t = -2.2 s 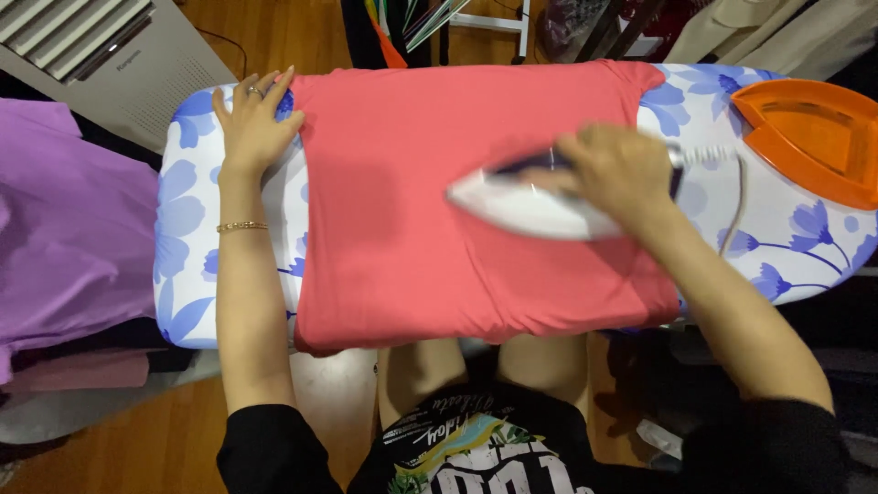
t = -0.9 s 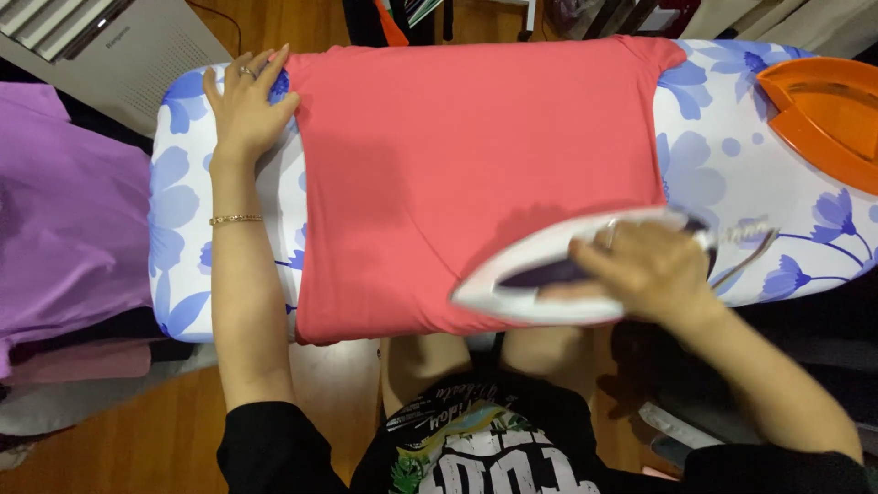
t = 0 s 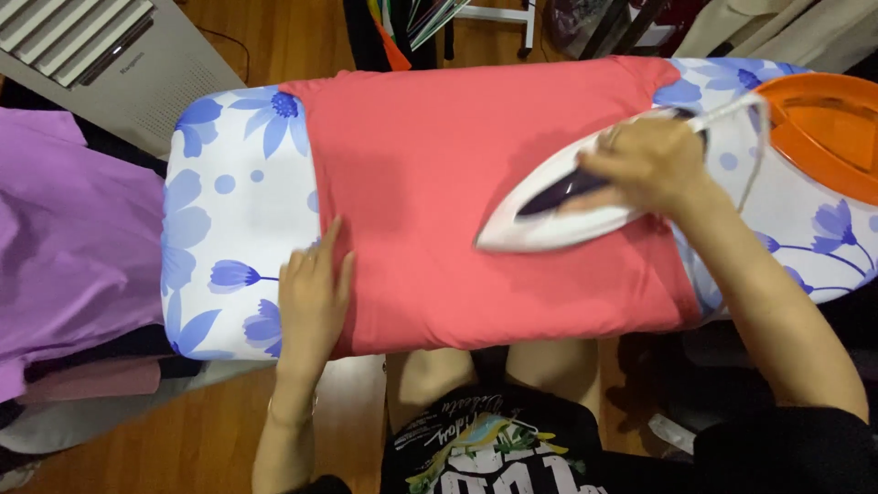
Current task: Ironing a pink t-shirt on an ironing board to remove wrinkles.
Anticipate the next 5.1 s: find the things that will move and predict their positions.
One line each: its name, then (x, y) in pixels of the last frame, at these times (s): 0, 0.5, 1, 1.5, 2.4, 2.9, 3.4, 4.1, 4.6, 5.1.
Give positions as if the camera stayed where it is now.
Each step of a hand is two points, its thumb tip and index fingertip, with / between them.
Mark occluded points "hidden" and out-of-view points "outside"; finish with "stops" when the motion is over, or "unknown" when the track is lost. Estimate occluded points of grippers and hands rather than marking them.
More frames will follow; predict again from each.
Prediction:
white and purple iron: (590, 185) (490, 238) (442, 179) (517, 309) (600, 105) (620, 260) (743, 296) (824, 207) stops
pink t-shirt: (494, 206) (494, 206) (494, 206) (494, 206) (494, 206) (494, 206) (494, 206) (494, 206) (490, 221) (484, 235)
left hand: (351, 254)/(337, 215) (305, 280)/(311, 254) (296, 281)/(293, 244) (291, 281)/(296, 248) (305, 281)/(297, 251) (304, 279)/(299, 251) (306, 279)/(300, 252) (306, 283)/(285, 257) (316, 315)/(298, 314) (293, 345)/(294, 351)
right hand: (560, 199)/(589, 162) (448, 245)/(478, 211) (388, 167)/(430, 146) (474, 339)/(510, 300) (558, 68)/(636, 66) (591, 267)/(646, 245) (808, 313)/(832, 281) outside (776, 309)/(769, 308) (685, 333)/(683, 341)

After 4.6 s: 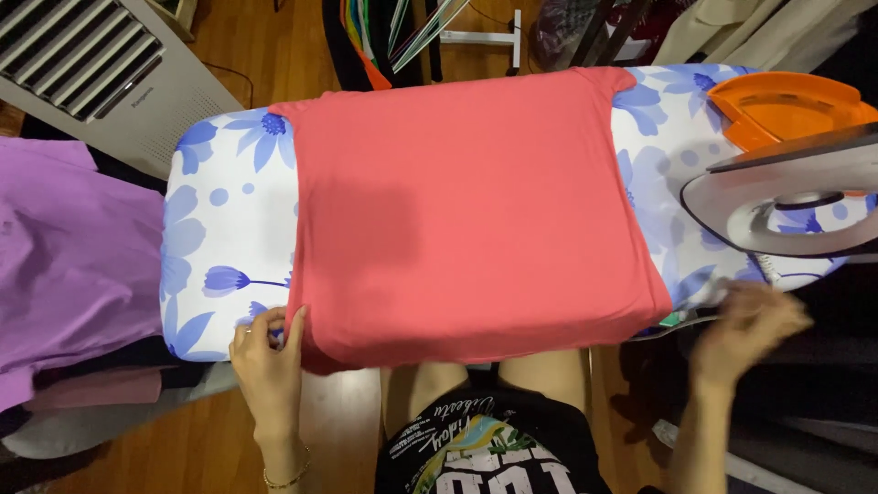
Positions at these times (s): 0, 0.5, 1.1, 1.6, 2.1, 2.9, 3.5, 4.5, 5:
white and purple iron: (785, 196) (785, 196) (785, 196) (785, 196) (783, 197) (532, 219) (459, 176) (411, 150) (390, 152)
pink t-shirt: (466, 220) (467, 237) (473, 262) (483, 246) (476, 251) (460, 237) (468, 226) (457, 223) (451, 225)
left hand: (306, 315)/(290, 315) (286, 346)/(288, 352) (313, 407)/(314, 409) (371, 327)/(359, 312) (353, 205)/(364, 184) (271, 156)/(263, 137) (325, 98)/(312, 108) (295, 170)/(271, 195) (247, 191)/(254, 176)
right hand: (746, 294)/(741, 294) (664, 323)/(664, 331) (636, 407)/(626, 371) (828, 299)/(846, 288) (847, 223)/(840, 228) (493, 220)/(511, 187) (413, 174)/(448, 135) (351, 139)/(390, 109) (328, 140)/(362, 112)

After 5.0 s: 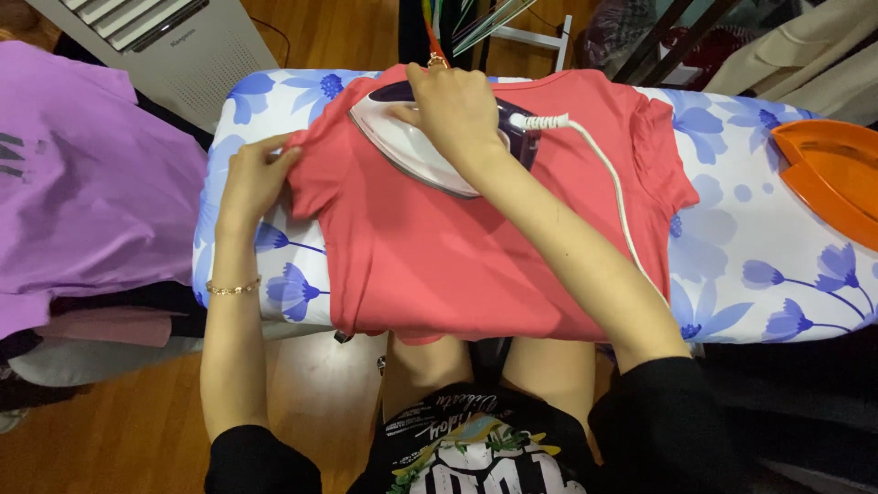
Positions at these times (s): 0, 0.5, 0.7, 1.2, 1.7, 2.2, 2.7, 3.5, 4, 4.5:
white and purple iron: (442, 136) (428, 132) (415, 133) (399, 145) (391, 144) (475, 179) (465, 118) (602, 107) (617, 213) (593, 132)
pink t-shirt: (497, 220) (494, 222) (495, 222) (494, 218) (492, 219) (492, 223) (488, 221) (491, 238) stops
left hand: (297, 151)/(304, 137) (285, 131)/(295, 113) (273, 125)/(280, 109) (275, 121)/(276, 105) (276, 121)/(276, 105) (261, 121)/(263, 102) (267, 123)/(268, 106) stops
right hand: (387, 113)/(427, 91) (366, 102)/(407, 80) (356, 119)/(395, 88) (343, 141)/(369, 105) (327, 138)/(357, 101) (429, 187)/(462, 152) (416, 86)/(451, 63) (557, 88)/(620, 70) (575, 233)/(631, 202) (545, 93)/(606, 95)

